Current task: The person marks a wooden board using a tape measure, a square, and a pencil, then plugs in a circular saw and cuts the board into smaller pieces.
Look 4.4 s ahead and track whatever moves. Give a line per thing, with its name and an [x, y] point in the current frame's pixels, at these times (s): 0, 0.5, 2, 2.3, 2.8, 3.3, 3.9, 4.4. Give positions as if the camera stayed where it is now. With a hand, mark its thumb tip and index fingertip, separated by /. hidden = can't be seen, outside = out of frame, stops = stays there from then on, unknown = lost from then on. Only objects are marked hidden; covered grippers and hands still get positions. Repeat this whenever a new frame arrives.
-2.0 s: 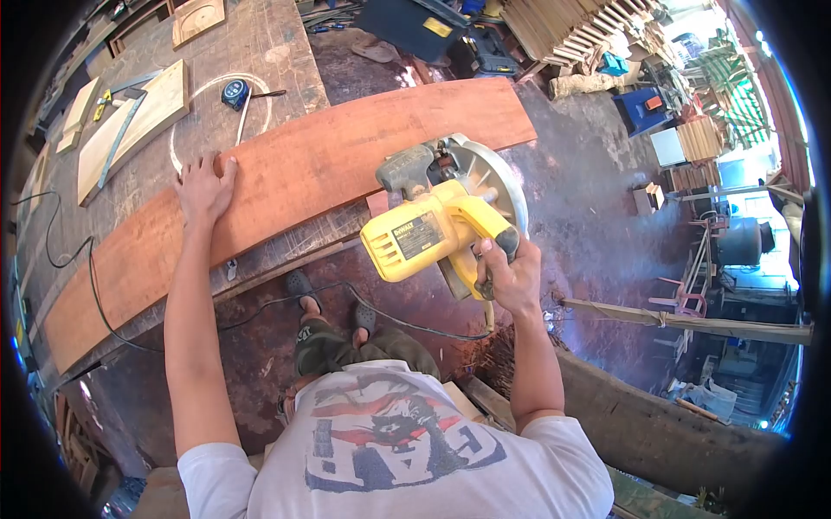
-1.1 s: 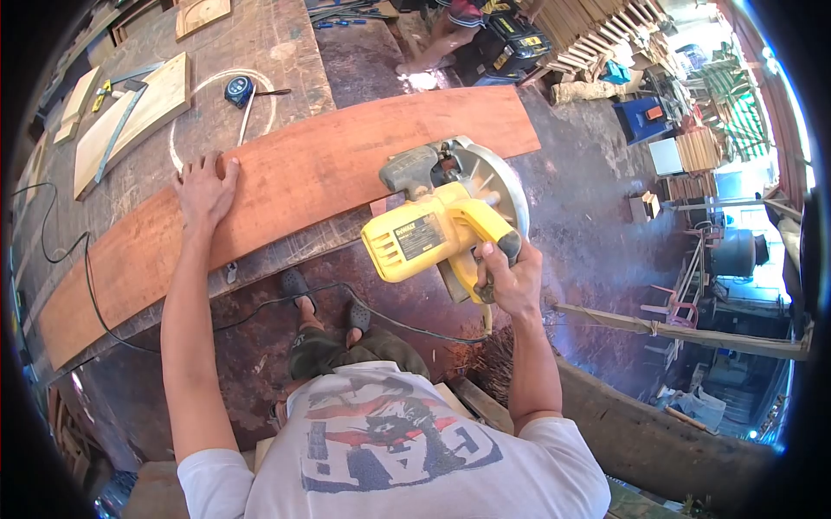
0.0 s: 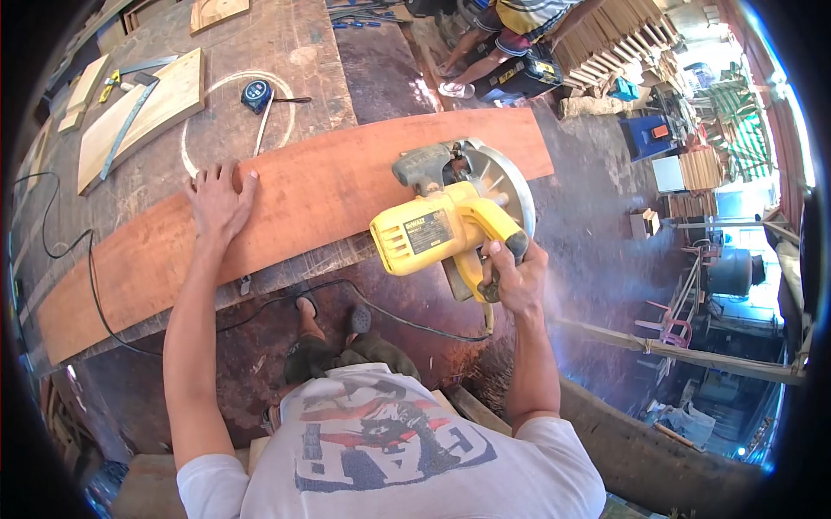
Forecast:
yellow circular saw: [456, 219] [460, 217] [476, 212] [482, 197] [490, 199] [514, 162] [584, 271] [583, 279]
long reddish wooden board: [288, 201] [288, 201] [288, 201] [288, 201] [288, 201] [288, 201] [384, 186] [484, 178]
left hand: [251, 175]/[231, 163] [252, 184]/[232, 169] [258, 230]/[235, 207] [266, 246]/[240, 220] [290, 252]/[265, 227] [251, 216]/[231, 196] [440, 203]/[441, 211] [528, 172]/[508, 180]
right hand: [492, 241]/[488, 233] [496, 238]/[491, 234] [507, 229]/[504, 224] [513, 207]/[510, 202] [511, 205]/[504, 204] [545, 179]/[542, 175] [602, 275]/[598, 279] [593, 276]/[595, 282]

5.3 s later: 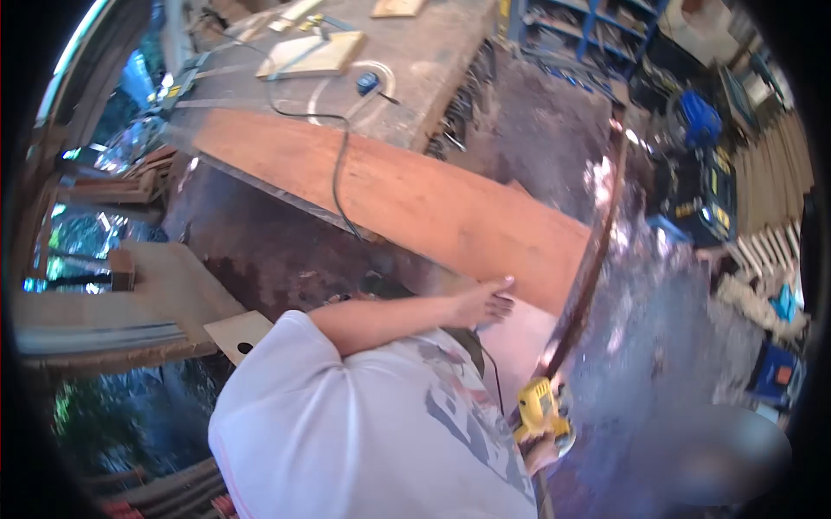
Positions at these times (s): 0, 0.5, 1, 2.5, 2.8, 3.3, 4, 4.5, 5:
yellow circular saw: [543, 415] [505, 433] [339, 313] [332, 277] [332, 277] [330, 277] [330, 273] [335, 271] [336, 269]
long reddish wooden board: [396, 195] [373, 181] [364, 171] [357, 166] [350, 168] [343, 167] [338, 168] [332, 168] [327, 168]
left hand: [510, 281]/[512, 295] [320, 270]/[323, 245] [296, 120]/[296, 107] [314, 118]/[313, 117] stops
right hand: [550, 429]/[542, 436] [485, 468]/[481, 466] [317, 359]/[326, 355] [324, 310]/[343, 305] [325, 309]/[342, 306] [323, 309]/[343, 305] [320, 305]/[336, 302] [326, 305]/[341, 301] [328, 303]/[341, 299]

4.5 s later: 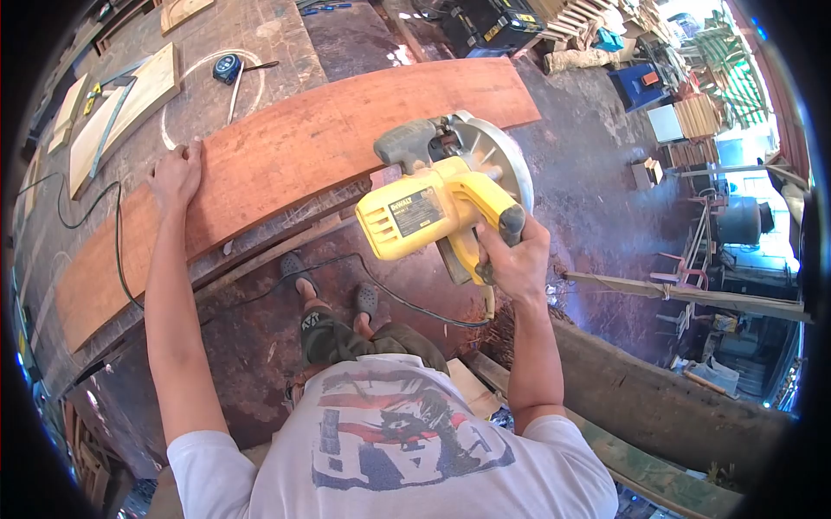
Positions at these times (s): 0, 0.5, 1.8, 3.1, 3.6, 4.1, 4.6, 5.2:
yellow circular saw: [447, 199] [448, 194] [454, 177] [449, 183] [451, 189] [458, 188] [437, 131] [470, 158]
left hand: [197, 138]/[185, 155] [198, 137]/[183, 149] [307, 104]/[290, 106] [313, 133]/[298, 120] [320, 165]/[303, 146] [341, 210]/[321, 190] [250, 248]/[221, 227] [239, 352]/[202, 341]
right hand: [482, 227]/[484, 211] [484, 221]/[486, 208] [489, 207]/[490, 196] [484, 213]/[485, 202] [486, 216]/[487, 202] [497, 209]/[498, 192] [469, 129]/[463, 125] [483, 157]/[483, 153]

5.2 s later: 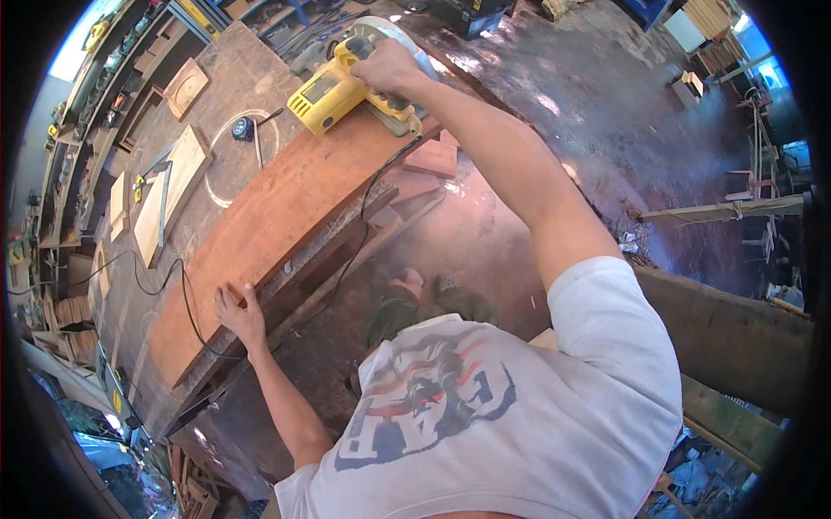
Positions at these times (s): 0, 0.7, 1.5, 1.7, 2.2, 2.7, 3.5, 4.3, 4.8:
yellow circular saw: [353, 80] [482, 43] [610, 261] [607, 239] [599, 165] [510, 159] [469, 127] [471, 120] [468, 118]
long reddish wooden board: [266, 223] [269, 197] [346, 134] [378, 119] [364, 112] [298, 165] [305, 132] stops
left hand: [249, 288]/[224, 285] [227, 226]/[207, 221] [415, 52]/[391, 75] [474, 18]/[447, 37] [367, 34]/[354, 38] [189, 224]/[189, 228] [210, 261]/[195, 258] [205, 223]/[188, 229] [211, 202]/[189, 207]
right hand: [355, 74]/[370, 73] [498, 37]/[506, 44] [625, 266]/[624, 268] [624, 247]/[623, 249] [618, 175]/[617, 173] [562, 176]/[562, 171] [522, 158]/[514, 129] [520, 144]/[511, 125] [510, 136]/[507, 125]

